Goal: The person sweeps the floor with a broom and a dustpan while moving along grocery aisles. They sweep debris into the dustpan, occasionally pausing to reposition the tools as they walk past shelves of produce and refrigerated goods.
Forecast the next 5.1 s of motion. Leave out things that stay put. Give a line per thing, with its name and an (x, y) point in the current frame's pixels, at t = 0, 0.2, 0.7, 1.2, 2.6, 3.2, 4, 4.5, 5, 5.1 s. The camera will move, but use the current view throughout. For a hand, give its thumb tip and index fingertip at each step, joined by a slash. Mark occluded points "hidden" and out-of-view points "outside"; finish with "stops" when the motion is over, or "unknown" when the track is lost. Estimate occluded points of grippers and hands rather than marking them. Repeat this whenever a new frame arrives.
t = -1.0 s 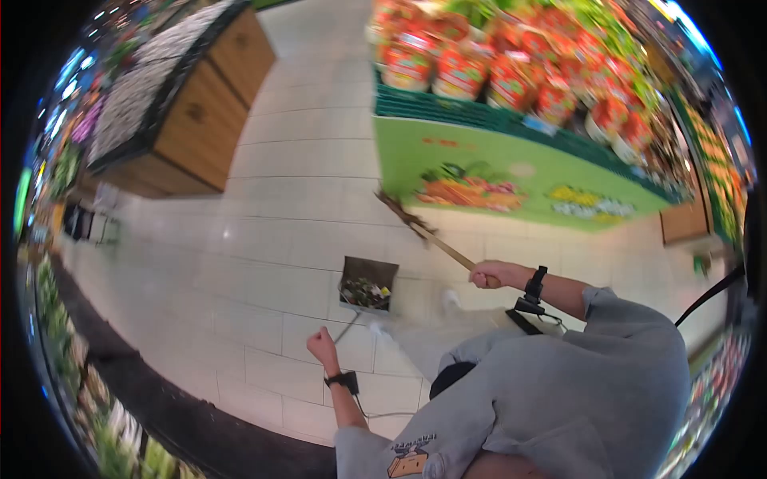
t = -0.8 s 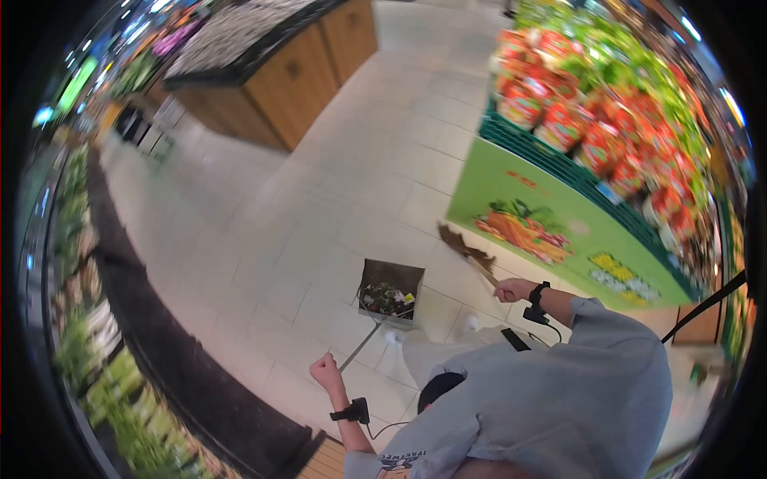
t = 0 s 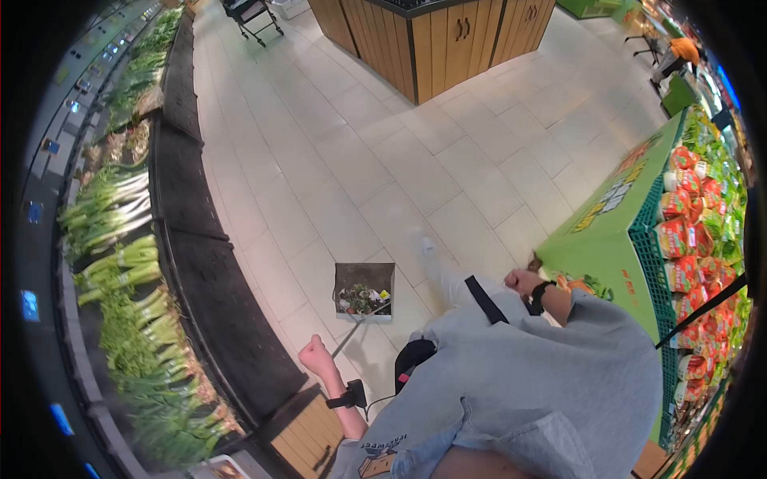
wooden-handled broom: (533, 263) (502, 220) (406, 115) (376, 84) (360, 64) (294, 68) (286, 68) (242, 54) (240, 60) (241, 68)
long-handled metal dustpan: (363, 297) (335, 255) (293, 158) (263, 105) (263, 64) (224, 95) (205, 100) (193, 90) (187, 95) (186, 96)
left hand: (316, 338)/(320, 353) (277, 304)/(287, 317) (227, 212)/(231, 216) (222, 127)/(219, 135) (209, 83)/(207, 84) (189, 113)/(187, 115) (169, 120)/(168, 120) (163, 109)/(163, 110) (160, 113)/(158, 113) (159, 114)/(158, 115)
right hand: (509, 284)/(511, 285) (471, 219)/(474, 218) (391, 126)/(390, 126) (390, 101)/(392, 102) (356, 87)/(357, 85) (289, 78)/(290, 77) (277, 81)/(277, 81) (246, 64)/(248, 61) (231, 72)/(231, 71) (230, 83)/(230, 82)

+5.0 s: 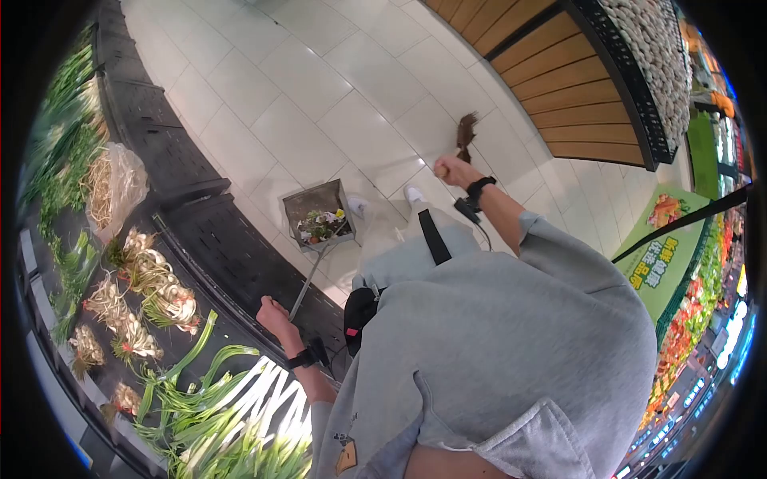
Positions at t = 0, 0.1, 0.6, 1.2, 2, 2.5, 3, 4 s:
wooden-handled broom: (464, 141) (431, 135) (362, 84) (352, 61) (331, 3) (228, 18) (193, 9) (188, 7)
long-handled metal dustpan: (320, 222) (312, 223) (283, 214) (248, 127) (213, 68) (179, 73) (156, 80) (136, 66)
left hand: (267, 296)/(274, 306) (263, 295)/(270, 306) (239, 269)/(246, 281) (188, 197)/(190, 204) (152, 134)/(152, 141) (138, 126)/(136, 129) (131, 120)/(130, 126) (122, 85)/(121, 86)
right hand: (435, 162)/(441, 164) (401, 162)/(404, 163) (407, 133)/(418, 132) (310, 92)/(314, 90) (334, 38)/(341, 33) (217, 41)/(220, 38) (205, 17)/(210, 14) (183, 11)/(185, 10)

